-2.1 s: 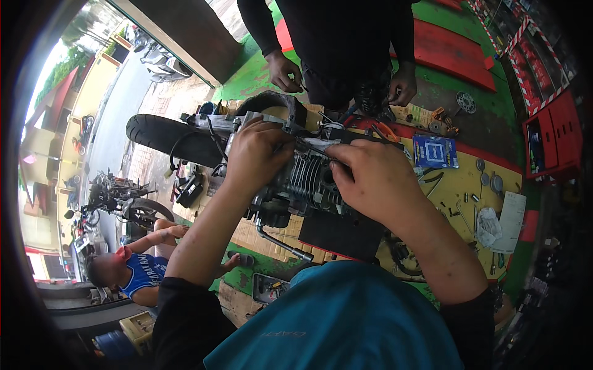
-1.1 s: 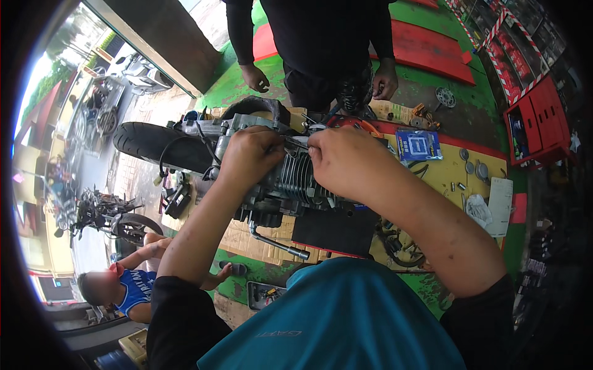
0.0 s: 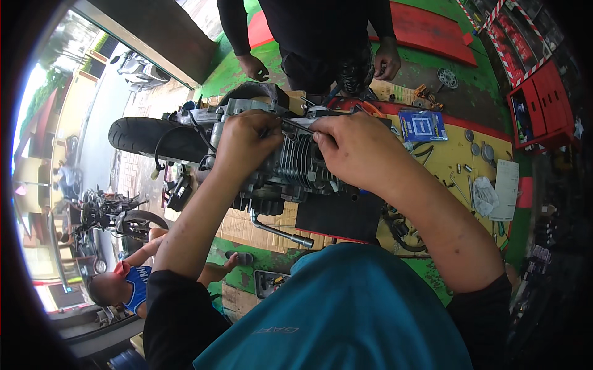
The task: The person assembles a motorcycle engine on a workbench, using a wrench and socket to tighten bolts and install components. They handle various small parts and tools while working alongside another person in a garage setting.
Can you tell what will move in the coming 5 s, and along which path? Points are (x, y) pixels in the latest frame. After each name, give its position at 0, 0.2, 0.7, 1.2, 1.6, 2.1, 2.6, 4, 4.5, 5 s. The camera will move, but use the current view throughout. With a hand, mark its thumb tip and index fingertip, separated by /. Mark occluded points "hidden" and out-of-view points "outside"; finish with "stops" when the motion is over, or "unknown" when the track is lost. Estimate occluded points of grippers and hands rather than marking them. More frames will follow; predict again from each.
thin metal hand tool: (300, 127) (299, 128) (300, 130) (299, 135) (300, 135) (296, 132) (290, 143) (295, 148) (304, 144) (302, 142)
left hand: (276, 135)/(276, 123) (276, 135)/(276, 123) (271, 133)/(275, 119) (274, 132)/(278, 118) (276, 130)/(278, 117) (276, 129)/(279, 117) (278, 130)/(281, 118) (278, 128)/(280, 115) (272, 119)/(276, 110) (273, 116)/(274, 109)
right hand: (320, 137)/(317, 132) (318, 139)/(318, 137) (323, 146)/(326, 149) (317, 146)/(323, 150) (318, 145)/(325, 152) (314, 148)/(319, 150) (298, 173)/(299, 151) (298, 184)/(299, 160) (312, 156)/(310, 146) (311, 154)/(307, 143)

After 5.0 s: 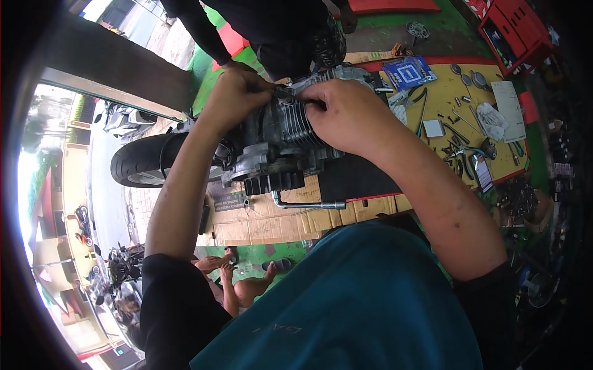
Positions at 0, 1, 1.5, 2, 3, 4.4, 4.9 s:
thin metal hand tool: (300, 100) (297, 104) (296, 106) (295, 104) (332, 111) (458, 134) (455, 129)
left hand: (266, 92)/(265, 88) (272, 102)/(274, 91) (269, 99)/(269, 88) (264, 95)/(268, 87) (270, 89)/(271, 86) (221, 96)/(221, 86) (268, 210)/(263, 205)
right hand: (313, 107)/(305, 101) (294, 113)/(295, 111) (311, 119)/(310, 119) (309, 116)/(307, 115) (355, 137)/(346, 119) (468, 137)/(467, 129) (457, 133)/(457, 125)

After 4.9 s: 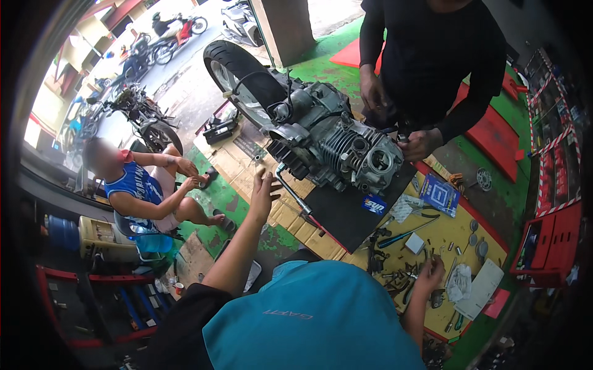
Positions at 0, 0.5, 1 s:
left hand: (268, 172)/(267, 168) (280, 166)/(291, 173) (287, 165)/(297, 175)
right hand: (427, 262)/(433, 257) (291, 207)/(306, 192) (290, 195)/(300, 201)

